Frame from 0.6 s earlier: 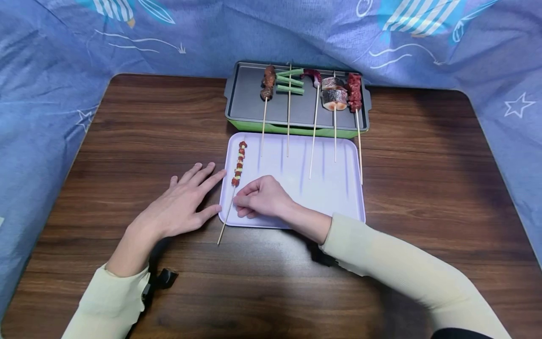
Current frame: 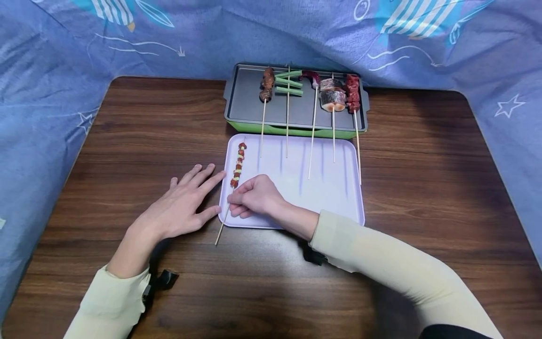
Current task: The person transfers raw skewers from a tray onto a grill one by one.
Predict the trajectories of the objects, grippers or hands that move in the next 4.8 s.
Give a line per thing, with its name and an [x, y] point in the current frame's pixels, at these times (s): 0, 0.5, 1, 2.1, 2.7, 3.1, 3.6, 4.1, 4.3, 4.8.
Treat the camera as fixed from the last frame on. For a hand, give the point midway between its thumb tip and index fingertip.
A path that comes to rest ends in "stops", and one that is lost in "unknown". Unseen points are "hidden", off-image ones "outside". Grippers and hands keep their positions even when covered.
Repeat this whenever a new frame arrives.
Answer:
meat and pepper skewer: [237, 174] [238, 176] [243, 184] [242, 104] [249, 92] stops
right hand: [227, 201] [229, 202] [238, 215] [238, 134] [242, 111] [242, 109] [242, 109] [244, 110] [245, 111] [249, 110]

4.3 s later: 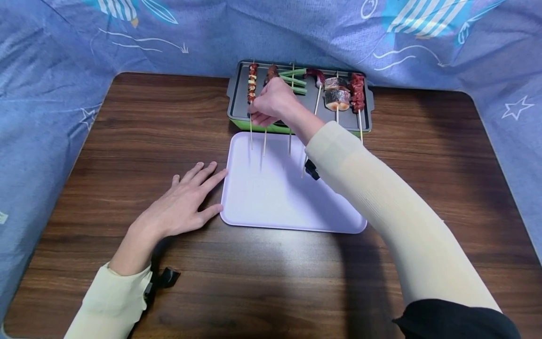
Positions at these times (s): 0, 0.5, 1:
right hand: [249, 109] [253, 108] [294, 118]

